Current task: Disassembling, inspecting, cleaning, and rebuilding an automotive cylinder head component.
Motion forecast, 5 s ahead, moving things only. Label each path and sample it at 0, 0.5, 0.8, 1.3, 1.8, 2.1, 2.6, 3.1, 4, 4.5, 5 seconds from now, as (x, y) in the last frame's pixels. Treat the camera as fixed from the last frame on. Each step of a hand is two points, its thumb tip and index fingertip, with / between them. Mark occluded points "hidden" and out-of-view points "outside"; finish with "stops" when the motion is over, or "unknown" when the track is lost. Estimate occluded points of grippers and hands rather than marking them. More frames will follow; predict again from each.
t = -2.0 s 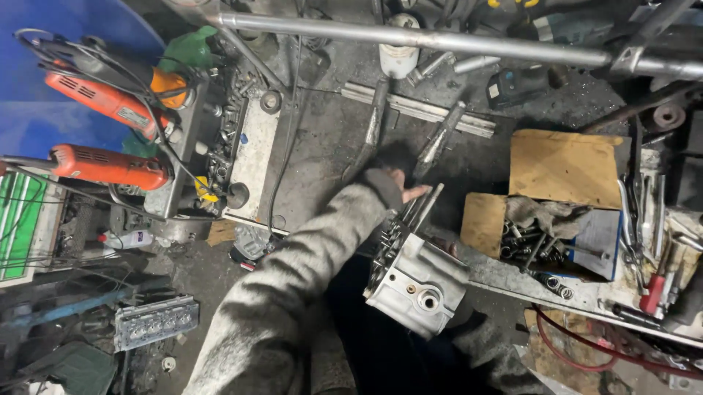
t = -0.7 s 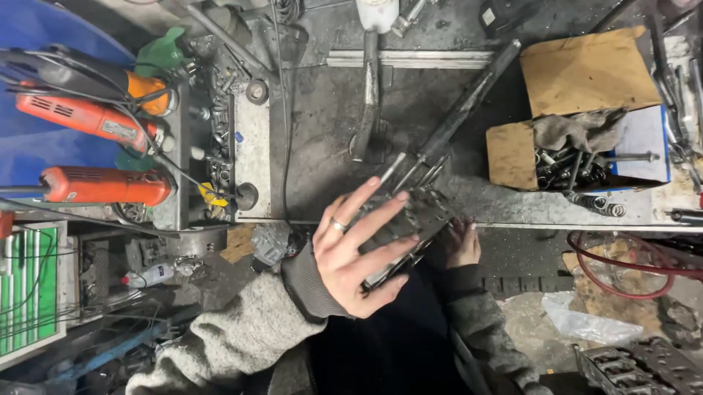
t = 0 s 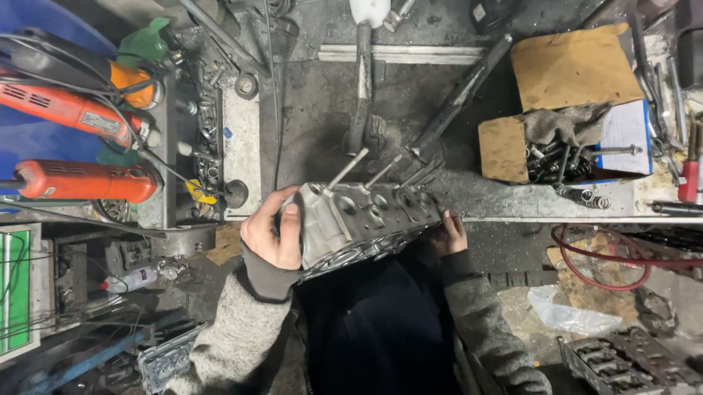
aluminum cylinder head: (368, 223) (357, 224) (380, 185) (412, 94) (413, 91) (400, 117) (394, 126) (363, 120) (375, 128) (391, 131) (399, 137)
dark metal support bar: (459, 99) (459, 99) (459, 99) (459, 99) (459, 99) (459, 99) (414, 189) (423, 167) (433, 185) (450, 186) (450, 186)
left hand: (294, 206)/(298, 190) (253, 181)/(272, 187) (238, 130)/(277, 134) (324, 73)/(322, 61) (307, 70)/(302, 64) (289, 91)/(288, 89) (420, 190)/(405, 178) (434, 166)/(413, 174) (463, 185)/(438, 186) (397, 185)/(392, 185) (286, 103)/(303, 125)
right hand: (449, 213)/(444, 210) (451, 224)/(440, 229) (527, 203)/(499, 199) (523, 60)/(518, 69) (518, 53)/(524, 42) (514, 87)/(515, 85) (492, 81)/(499, 68) (401, 160)/(354, 100) (401, 152)/(367, 92) (426, 84)/(422, 82) (514, 101)/(506, 108)

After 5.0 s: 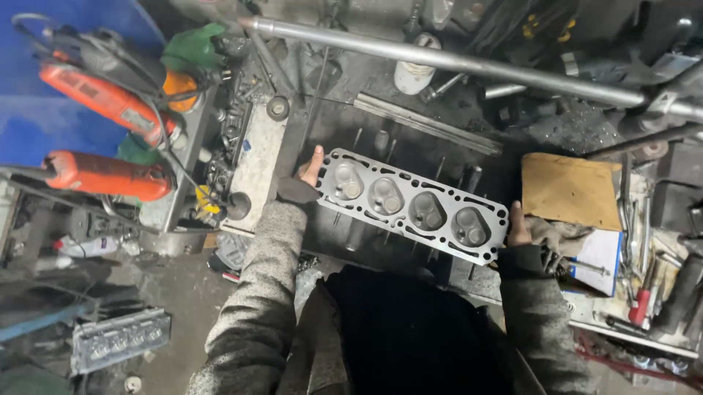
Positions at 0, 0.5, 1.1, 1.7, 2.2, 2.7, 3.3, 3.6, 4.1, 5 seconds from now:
left hand: (315, 146)/(323, 168) (315, 147)/(324, 167) (323, 160)/(334, 135) (344, 160)/(339, 137) (345, 158)/(334, 135) (342, 202)/(329, 143) (352, 211)/(338, 154) (375, 219)/(380, 184) (386, 220)/(381, 184) (382, 219)/(379, 185)
right hand: (518, 205)/(508, 204) (512, 206)/(514, 198) (524, 216)/(518, 198) (493, 212)/(515, 192) (473, 219)/(503, 192) (465, 246)/(511, 209) (460, 251)/(503, 223) (461, 252)/(486, 224) stops

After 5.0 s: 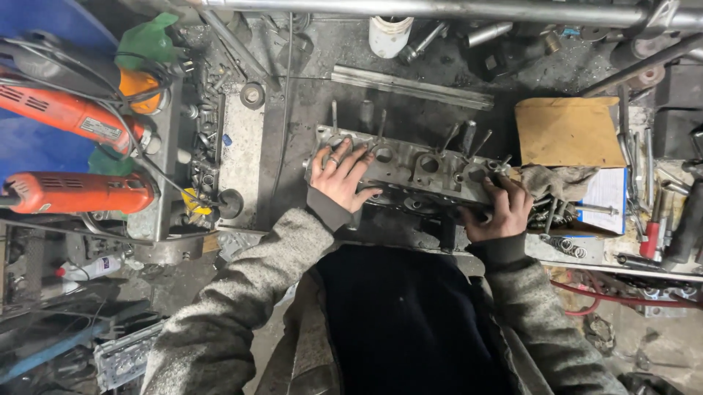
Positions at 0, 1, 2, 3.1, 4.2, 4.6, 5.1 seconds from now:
aluminum cylinder head: (412, 176) (406, 171) (417, 164) (426, 161) (384, 156) (385, 168) (385, 168)
left hand: (377, 189)/(369, 153) (374, 192)/(373, 152) (358, 180)/(361, 139) (340, 171)/(338, 137) (510, 215)/(517, 188) outside outside/(691, 174)
right hand: (463, 208)/(486, 180) (423, 200)/(440, 158) (395, 194)/(414, 144) (377, 178)/(384, 132) outside unknown

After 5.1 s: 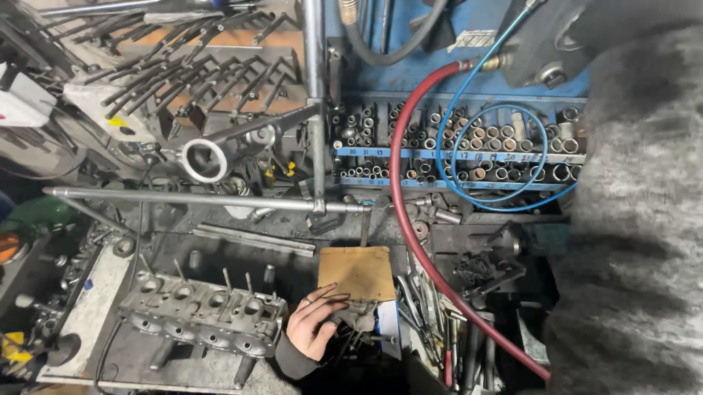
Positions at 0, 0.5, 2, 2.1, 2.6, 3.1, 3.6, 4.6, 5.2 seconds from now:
aluminum cylinder head: (203, 315) (203, 315) (192, 319) (192, 315) (186, 314) (198, 311) (197, 315) (199, 309) (194, 308)
vacuum tester handle with blue hose: hidden (509, 212) (249, 281) (254, 276) (254, 270) (255, 271) (238, 277) (226, 257) (224, 258)
left hand: (338, 321)/(344, 304) (241, 341)/(234, 303) (222, 350)/(210, 316) (221, 349)/(208, 315) (219, 346)/(206, 313) (192, 336)/(178, 302) (192, 337)/(177, 301) (204, 329)/(204, 295) (193, 330)/(195, 302)
right hand: (625, 85)/(622, 104) (505, 262)/(508, 256) (247, 255)/(245, 276) (247, 256)/(246, 277) (245, 253)/(243, 274) (248, 251)/(246, 269) (232, 254)/(232, 275) (216, 242)/(213, 262) (214, 244)/(213, 262)

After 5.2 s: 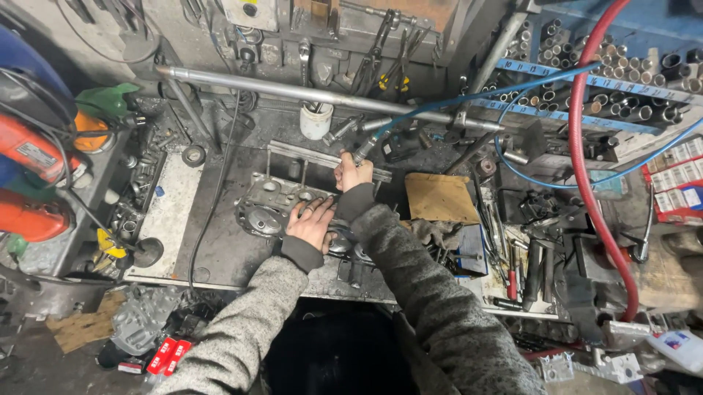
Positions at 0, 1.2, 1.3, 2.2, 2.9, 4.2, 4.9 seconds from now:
aluminum cylinder head: (311, 216) (302, 229) (302, 230) (321, 223) (324, 225) (340, 224) (336, 225)
vacuum tester handle with blue hose: (354, 165) (318, 159) (320, 162) (313, 158) (315, 159) (294, 146) (295, 152)
left hand: (333, 233)/(334, 206) (300, 240)/(293, 199) (300, 238)/(296, 201) (298, 230)/(295, 197) (291, 237)/(291, 194) (274, 221)/(269, 191) (277, 224)/(273, 187)
right hand: (343, 150)/(343, 169) (303, 149)/(306, 162) (308, 147)/(314, 161) (299, 146)/(300, 164) (303, 146)/(307, 164) (278, 134)/(275, 152) (283, 140)/(285, 153)

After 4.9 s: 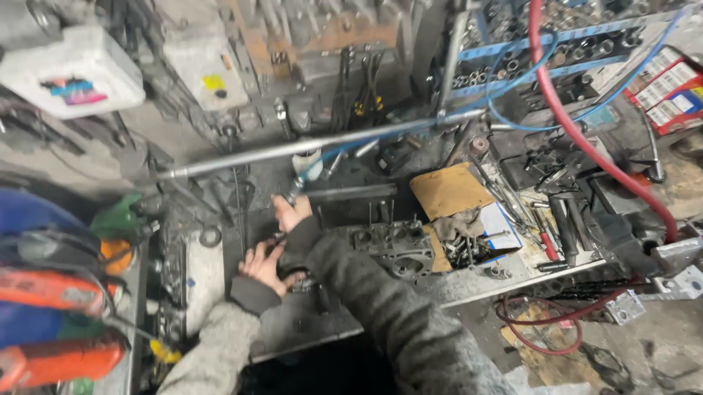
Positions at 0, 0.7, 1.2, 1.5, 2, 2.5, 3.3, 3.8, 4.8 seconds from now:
aluminum cylinder head: (351, 255) (370, 230) (370, 230) (370, 230) (370, 230) (370, 230) (355, 261) (345, 261) (347, 260)
vacuum tester handle with blue hose: (290, 204) (617, 145) outside outside outside hidden hidden hidden hidden
left hand: (298, 275)/(282, 243) (611, 117)/(629, 94) (611, 81)/(613, 57) (543, 96)/(541, 79) (619, 119)/(625, 83) (417, 243)/(404, 227) (421, 296)/(410, 286) (418, 286)/(391, 278) (420, 275)/(397, 279)
right hand: (275, 197)/(281, 208) (593, 169)/(588, 144) outside outside outside unknown

